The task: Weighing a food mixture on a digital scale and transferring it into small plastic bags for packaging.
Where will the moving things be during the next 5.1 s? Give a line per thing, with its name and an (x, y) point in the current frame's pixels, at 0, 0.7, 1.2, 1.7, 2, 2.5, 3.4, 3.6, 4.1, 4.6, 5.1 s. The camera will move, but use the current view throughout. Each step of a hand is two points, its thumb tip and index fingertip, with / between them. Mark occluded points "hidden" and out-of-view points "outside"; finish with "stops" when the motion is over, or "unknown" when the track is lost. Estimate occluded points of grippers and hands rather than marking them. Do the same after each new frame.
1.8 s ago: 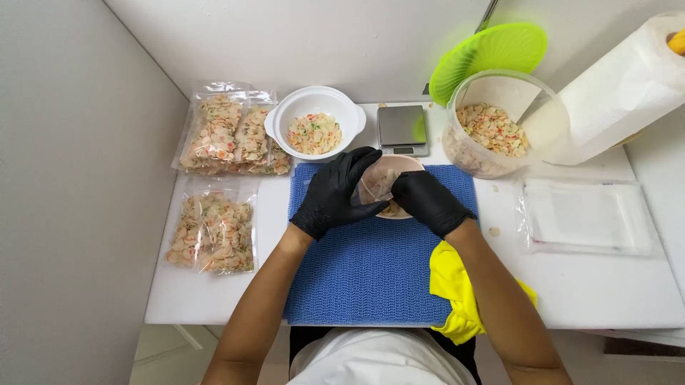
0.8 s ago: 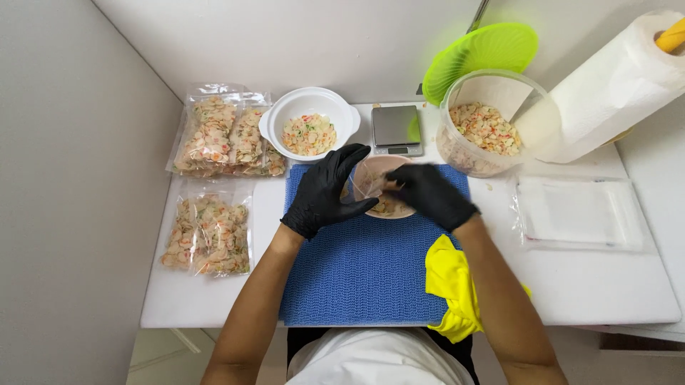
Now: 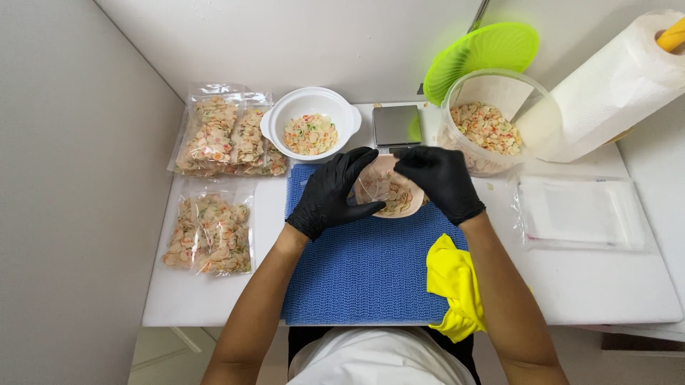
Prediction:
right hand: (389, 164)/(393, 153) (389, 201)/(388, 192) (394, 161)/(394, 149) (383, 200)/(379, 190) (388, 184)/(387, 184) (375, 182)/(374, 175) (394, 158)/(396, 151) (389, 165)/(388, 154) (386, 190)/(383, 188) (383, 174)/(382, 165) (389, 191)/(384, 190)

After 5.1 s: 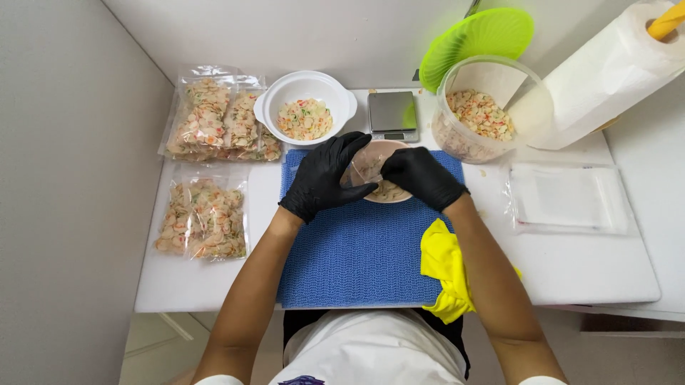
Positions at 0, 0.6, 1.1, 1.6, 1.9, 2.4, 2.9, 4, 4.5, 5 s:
right hand: (386, 176)/(380, 174) (379, 177)/(375, 164) (391, 164)/(390, 159) (382, 169)/(381, 163) (379, 181)/(382, 179) (399, 138)/(400, 131) (387, 179)/(380, 167) (379, 177)/(378, 173) (389, 139)/(391, 129) (384, 188)/(382, 178)

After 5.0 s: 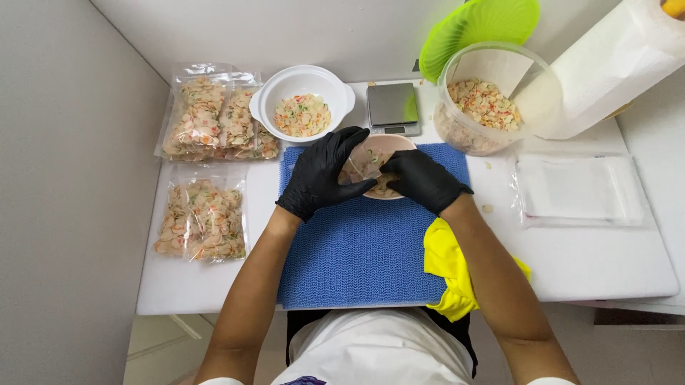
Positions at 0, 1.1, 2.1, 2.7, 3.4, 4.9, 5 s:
small clear plastic bag: (360, 165) (359, 166) (313, 152) (362, 167) stops
left hand: (377, 180)/(368, 132) (376, 181)/(370, 133) (328, 158)/(314, 109) (379, 183)/(370, 132) (376, 179)/(365, 127) (377, 182)/(367, 133) (378, 183)/(368, 134)
right hand: (385, 186)/(382, 175) (386, 169)/(383, 168) (387, 158)/(385, 149) (382, 176)/(382, 172) (392, 150)/(389, 144) (396, 160)/(391, 155) (398, 147)/(398, 139)

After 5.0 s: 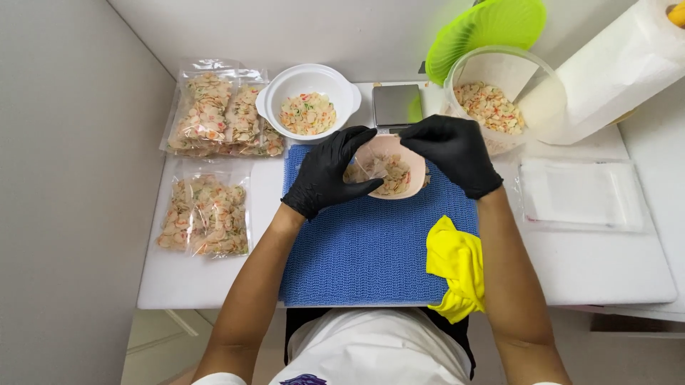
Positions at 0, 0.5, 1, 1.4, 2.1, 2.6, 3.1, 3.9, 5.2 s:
right hand: (404, 145)/(403, 137) (380, 182)/(379, 167) (397, 148)/(398, 143) (404, 146)/(403, 139) (392, 145)/(392, 136) (383, 174)/(380, 160) (396, 138)/(395, 132) (388, 169)/(385, 167) (394, 143)/(395, 134)

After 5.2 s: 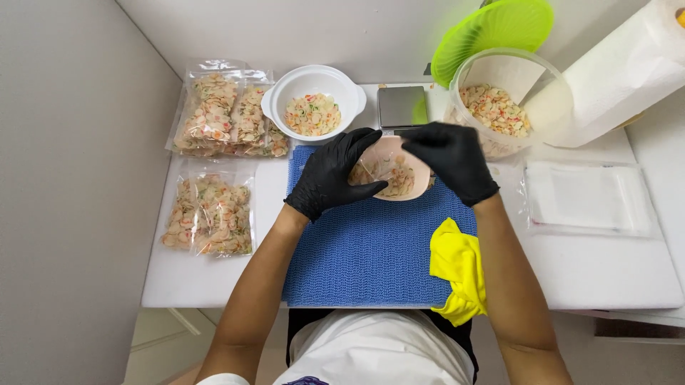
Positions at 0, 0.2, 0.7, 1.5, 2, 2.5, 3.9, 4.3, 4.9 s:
small clear plastic bag: (370, 167) (370, 168) (339, 155) (369, 164) stops
left hand: (388, 183)/(381, 132) (387, 184)/(381, 134) (362, 161)/(349, 113) (385, 181)/(377, 130) stops
right hand: (399, 144)/(400, 136) (383, 152)/(381, 142) (388, 176)/(381, 169) (393, 170)/(393, 166) (398, 150)/(399, 149) (394, 164)/(397, 161) (391, 139)/(394, 132) (378, 182)/(379, 170) (401, 140)/(403, 129)

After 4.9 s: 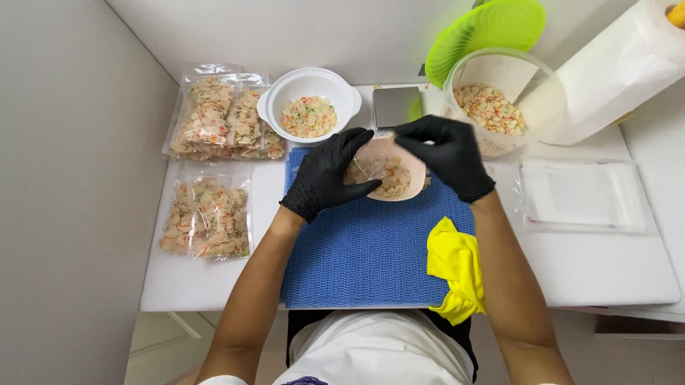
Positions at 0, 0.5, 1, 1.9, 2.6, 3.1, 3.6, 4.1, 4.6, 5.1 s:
right hand: (395, 141)/(396, 130) (390, 185)/(390, 173) (391, 134)/(394, 126) (394, 156)/(394, 149) (386, 190)/(383, 177) (387, 139)/(391, 128) (374, 189)/(381, 181) (392, 157)/(394, 152) (389, 146)/(388, 135) (381, 184)/(389, 179)

